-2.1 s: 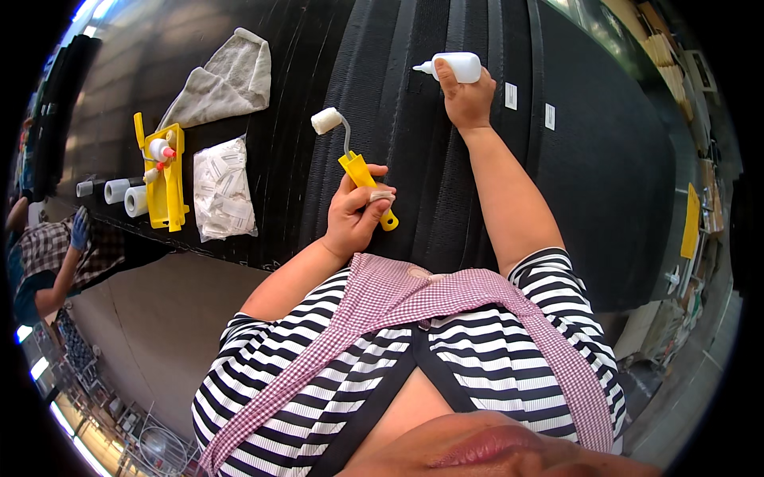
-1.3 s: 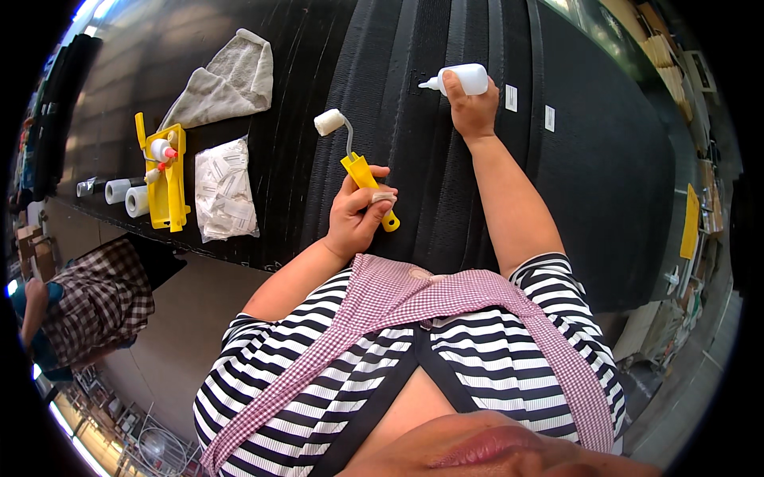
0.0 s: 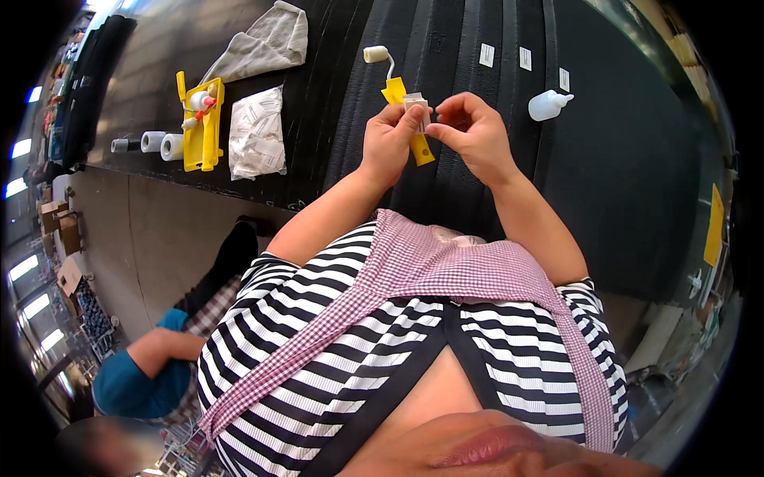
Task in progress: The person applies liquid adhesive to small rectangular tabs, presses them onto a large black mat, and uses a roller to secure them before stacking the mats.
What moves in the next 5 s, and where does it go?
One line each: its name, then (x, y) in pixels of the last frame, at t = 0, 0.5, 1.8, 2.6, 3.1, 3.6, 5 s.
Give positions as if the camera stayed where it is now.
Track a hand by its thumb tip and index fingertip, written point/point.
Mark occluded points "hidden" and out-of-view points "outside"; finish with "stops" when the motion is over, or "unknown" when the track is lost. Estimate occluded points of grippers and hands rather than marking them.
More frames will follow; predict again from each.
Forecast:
small stack of white labels: (415, 105) (418, 110) (432, 109) (430, 107) (423, 102) (416, 104) (408, 132)
white rectangular label: hidden hidden hidden hidden (435, 114) (450, 110) (448, 62)
left hand: (418, 110)/(427, 110) (413, 107)/(428, 112) (425, 102)/(440, 110) (422, 98)/(441, 101) (412, 93)/(432, 93) (401, 93)/(419, 90) (407, 130)/(416, 133)
right hand: (431, 127)/(439, 116) (434, 113)/(431, 115) (454, 116)/(451, 117) (453, 112)/(445, 117) (449, 119)/(443, 119) (466, 115)/(461, 112) (458, 57)/(456, 58)

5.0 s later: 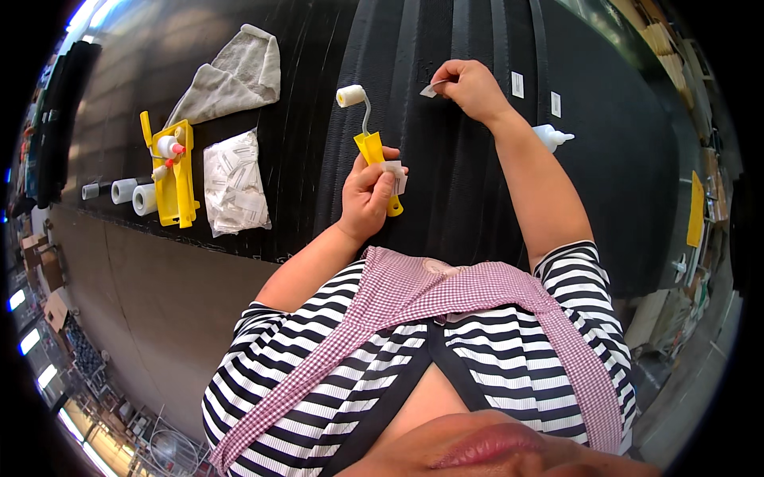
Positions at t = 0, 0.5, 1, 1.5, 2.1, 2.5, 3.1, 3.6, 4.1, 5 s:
small roller with yellow handle: (371, 149) (371, 150) (370, 149) (369, 150) (371, 145) (370, 142) (434, 125) (434, 105) (445, 101) (438, 125)
small stack of white labels: (394, 176) (395, 178) (395, 178) (394, 178) (393, 172) (387, 160) (396, 198) (403, 208) stops
white rectangular label: (431, 89) (424, 78) (424, 75) stops
left hand: (393, 175)/(402, 176) (396, 179)/(404, 175) (395, 178)/(403, 176) (394, 178)/(402, 176) (392, 171)/(402, 169) (385, 157)/(401, 157) (392, 197)/(400, 198) (395, 208)/(402, 206) stops
right hand: (440, 84)/(439, 84) (431, 72)/(435, 69) (428, 72)/(435, 68) (428, 72)/(433, 65) (481, 176)/(482, 175) (423, 197)/(427, 182) (430, 163)/(439, 128) (432, 136)/(440, 106) (441, 135)/(450, 104) (434, 163)/(442, 132)

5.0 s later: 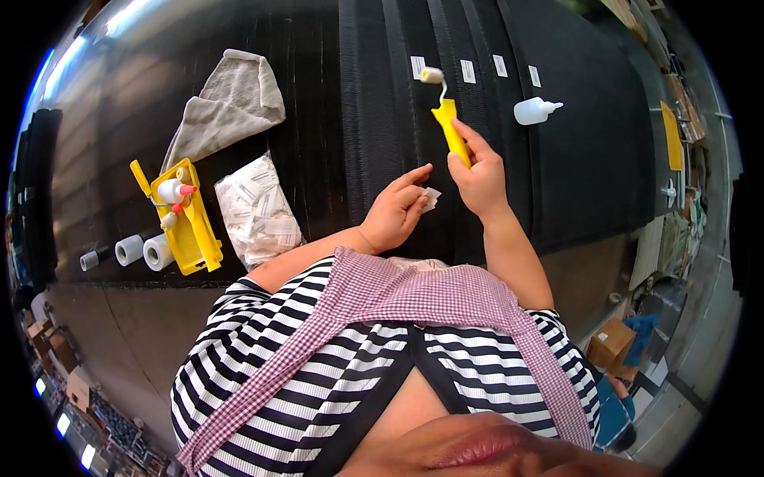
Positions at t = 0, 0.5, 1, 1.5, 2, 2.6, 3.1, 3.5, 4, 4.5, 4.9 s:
white squeeze glue bottle: (534, 111) (534, 111) (534, 111) (534, 111) (446, 89) (390, 48) (404, 60) (401, 58) (404, 66) (403, 59) (412, 67)
small roller with yellow handle: (448, 118) (433, 93) (459, 99) (351, 149) (334, 163) (343, 168) stops
small stack of white labels: (430, 198) (430, 197) (425, 195) (368, 179) (358, 189) (366, 197) stops
left hand: (424, 200)/(429, 197) (424, 198)/(428, 195) (419, 194)/(427, 193) (368, 175)/(381, 180) (357, 187)/(366, 187) (365, 195)/(371, 194) (369, 195)/(373, 195) unknown
right hand: (450, 154)/(452, 124) (440, 119)/(441, 94) (457, 145)/(470, 119) (507, 128)/(534, 128) (448, 88)/(449, 80) (382, 51)/(395, 44) (384, 61)/(395, 61) (384, 59)/(394, 60) (387, 66)/(394, 69) (386, 58)/(394, 59) (392, 66)/(398, 69)

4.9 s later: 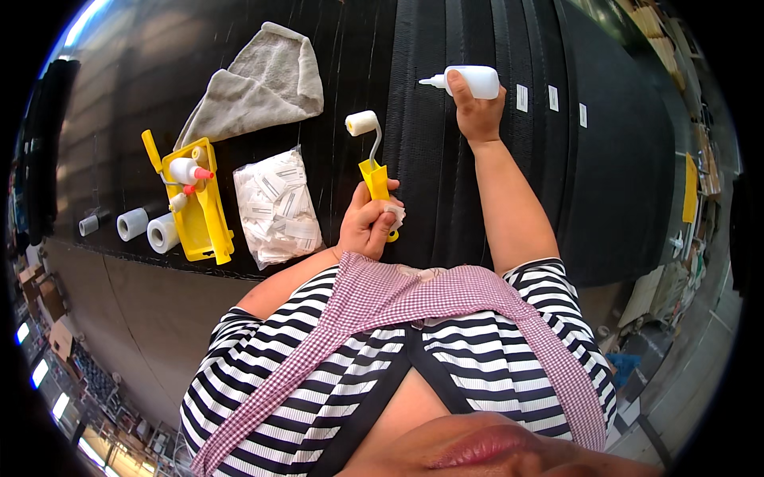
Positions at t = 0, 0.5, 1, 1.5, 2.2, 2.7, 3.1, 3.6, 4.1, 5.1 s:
white squeeze glue bottle: (469, 82) (476, 75) (474, 85) (465, 86) (469, 68) (470, 73) (472, 74) (495, 92) (343, 157) (334, 150)
small roller with yellow handle: (375, 178) (374, 178) (374, 177) (375, 177) (375, 178) (374, 177) (375, 178) (376, 178) (298, 216) (264, 203)
small stack of white labels: (395, 215) (394, 215) (394, 215) (395, 216) (395, 216) (394, 215) (395, 215) (397, 216) (326, 247) (294, 219)
right hand: (448, 76)/(452, 79) (458, 66)/(462, 70) (453, 78)/(459, 82) (447, 80)/(451, 82) (448, 61)/(455, 63) (450, 65)/(454, 68) (451, 68)/(455, 72) (485, 82)/(477, 82) (353, 132)/(348, 172) (342, 218)/(340, 211)

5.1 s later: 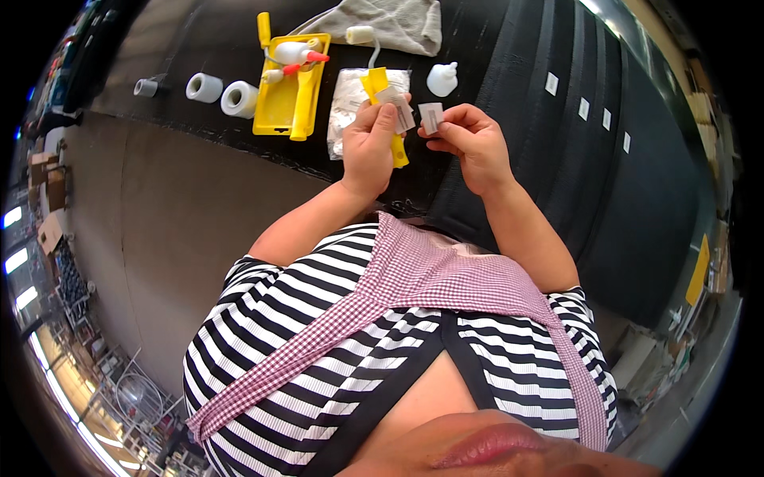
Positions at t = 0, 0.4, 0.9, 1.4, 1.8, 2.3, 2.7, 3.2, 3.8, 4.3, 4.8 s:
small roller with yellow handle: (378, 87) (413, 138) (422, 170) (420, 167) (419, 168) (421, 167) (429, 161) (491, 136) (517, 94) (529, 83) (517, 104)
small stack of white labels: (399, 111) (423, 169) (429, 201) (428, 200) (427, 200) (428, 199) (434, 193) (489, 167) (476, 172) stops
white rectangular label: (431, 117) (524, 114) (510, 75) (511, 68) (511, 66) (511, 64) (517, 62) stops
left hand: (390, 107)/(408, 103) (422, 172)/(432, 167) (428, 201)/(435, 184) (434, 199)/(432, 177) (432, 201)/(426, 174) (431, 200)/(431, 179) (431, 193)/(441, 186) (487, 159)/(498, 169) (472, 174)/(474, 179) stops
right hand: (442, 125)/(440, 119) (528, 112)/(522, 107) (517, 66)/(516, 66) (514, 60)/(519, 58) (513, 59)/(519, 55) (512, 65)/(516, 61) (514, 111)/(516, 110) (470, 176)/(497, 151) (514, 110)/(519, 90) (534, 96)/(534, 79) (512, 124)/(518, 104)

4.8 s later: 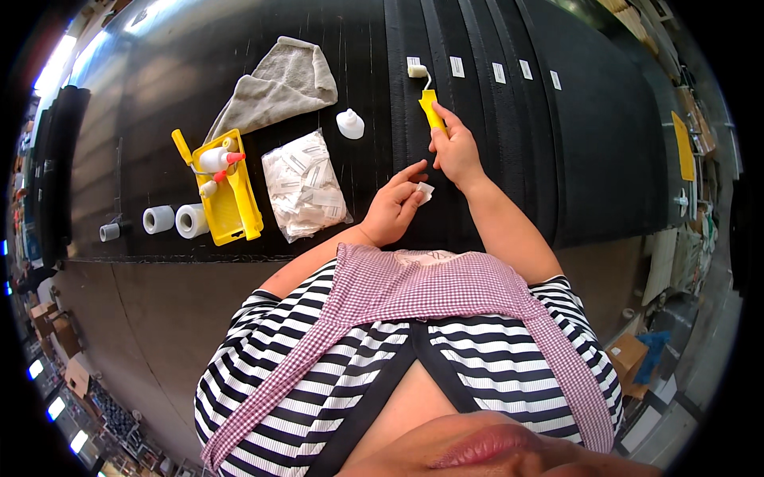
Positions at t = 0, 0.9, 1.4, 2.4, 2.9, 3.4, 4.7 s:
small roller with yellow handle: (431, 107) (412, 170) (352, 192) (407, 168) (388, 183) (349, 179) (328, 146)
small stack of white labels: (424, 192) (420, 212) (340, 228) (422, 202) (411, 216) (376, 195) hidden
left hand: (421, 195)/(424, 198) (414, 211)/(426, 206) (340, 229)/(347, 234) (424, 201)/(422, 198) (403, 217)/(405, 214) (375, 201)/(371, 199) (281, 145)/(277, 147)
right hand: (434, 129)/(433, 105) (422, 216)/(425, 193) (362, 240)/(353, 222) (553, 238)/(554, 233) (550, 229)/(547, 225) (535, 204)/(531, 201) (518, 252)/(517, 246)

